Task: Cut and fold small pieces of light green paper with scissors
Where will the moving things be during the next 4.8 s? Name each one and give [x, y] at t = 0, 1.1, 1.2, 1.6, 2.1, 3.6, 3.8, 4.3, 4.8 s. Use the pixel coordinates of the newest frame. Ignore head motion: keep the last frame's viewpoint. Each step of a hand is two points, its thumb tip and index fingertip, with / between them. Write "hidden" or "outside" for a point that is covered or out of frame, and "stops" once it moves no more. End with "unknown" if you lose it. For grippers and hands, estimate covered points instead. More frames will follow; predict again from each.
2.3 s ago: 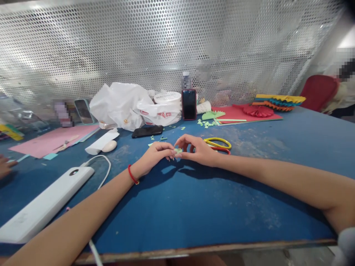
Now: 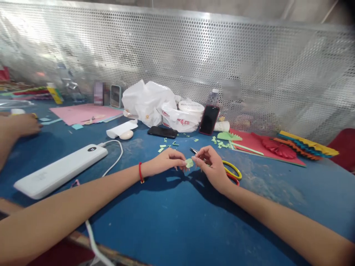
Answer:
right hand: [193, 158]/[198, 157] [188, 169]/[187, 164] [189, 168]/[187, 164] [188, 164]/[189, 164] [189, 163]/[191, 163] [189, 164]/[191, 162] [191, 165]/[194, 165] [195, 160]/[193, 158] [195, 160]/[191, 159]

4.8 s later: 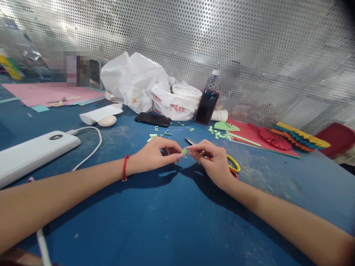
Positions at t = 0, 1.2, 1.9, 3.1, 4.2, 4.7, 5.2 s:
right hand: [191, 153]/[186, 151] [191, 152]/[189, 151] [189, 152]/[190, 150] [187, 154]/[186, 153] [187, 155]/[189, 152] [187, 154]/[192, 146] [187, 156]/[190, 150]

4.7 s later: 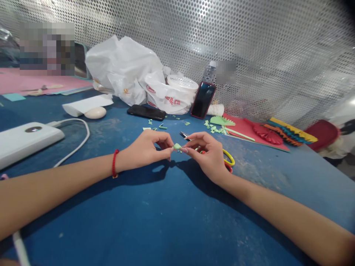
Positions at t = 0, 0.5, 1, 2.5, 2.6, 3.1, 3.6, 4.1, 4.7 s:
right hand: [181, 149]/[187, 140] [182, 150]/[185, 144] [179, 155]/[180, 152] [180, 151]/[183, 145] stops

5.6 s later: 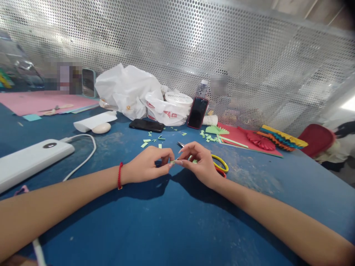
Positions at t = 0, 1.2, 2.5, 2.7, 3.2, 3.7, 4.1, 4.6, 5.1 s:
small narrow folded light green paper: [174, 162] [175, 162] [196, 146] [189, 132] stops
light green paper rectangle: hidden hidden [192, 152] [192, 152] [193, 151] [168, 186] [166, 218] [170, 187] [172, 166]
left hand: [173, 165]/[172, 167] [179, 164]/[173, 163] [179, 162]/[174, 166] [178, 163]/[174, 166] [178, 164]/[176, 164] [178, 151]/[184, 160] [188, 195]/[187, 195] [184, 182]/[179, 181] [180, 153]/[179, 160]
right hand: [176, 161]/[182, 154] [178, 160]/[179, 158] [195, 136]/[191, 142] [191, 145]/[190, 130] [195, 153]/[198, 153] [178, 192]/[178, 194] [175, 218]/[171, 232] [184, 188]/[177, 191] [179, 169]/[182, 173]

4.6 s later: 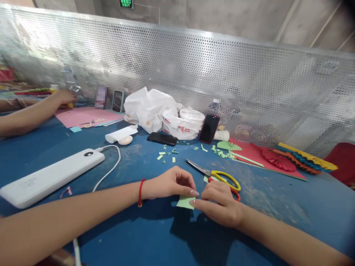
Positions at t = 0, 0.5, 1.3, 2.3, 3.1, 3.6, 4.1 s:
light green paper rectangle: [186, 201] [188, 181] [192, 172] [192, 174] [193, 173] [192, 173] [193, 176]
left hand: [199, 197]/[194, 196] [195, 168]/[193, 174] [194, 172]/[190, 164] [197, 181]/[192, 176] [197, 177]/[188, 181] stops
right hand: [200, 203]/[192, 206] [194, 183]/[196, 188] [195, 175]/[197, 168] [194, 179]/[197, 184] [195, 176]/[199, 181] [194, 178]/[199, 182] [193, 182]/[199, 186]

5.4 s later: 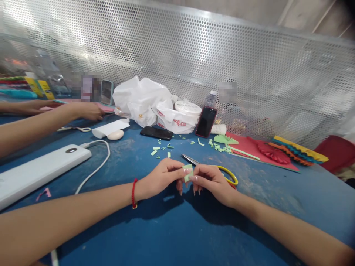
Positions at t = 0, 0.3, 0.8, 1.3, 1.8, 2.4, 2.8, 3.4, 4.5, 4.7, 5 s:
light green paper rectangle: [188, 173] [187, 175] [188, 175] [189, 182] [192, 172] [190, 169] [190, 169] [189, 170] [182, 205] [183, 210] [181, 211]
left hand: [193, 170]/[186, 183] [191, 167]/[180, 181] [194, 178]/[180, 187] [189, 186]/[177, 194] [188, 175]/[186, 177] [189, 164]/[186, 168] [188, 164]/[185, 169] [190, 168]/[183, 176] [179, 207]/[196, 184] [179, 210]/[198, 180] [180, 218]/[200, 182]
right hand: [190, 177]/[194, 184] [188, 182]/[194, 189] [189, 181]/[192, 186] [189, 186]/[191, 187] [195, 174]/[196, 174] [194, 171]/[195, 173] [195, 170]/[195, 173] [195, 168]/[194, 170] [189, 207]/[185, 210] [189, 210]/[186, 214] [187, 212]/[185, 214]

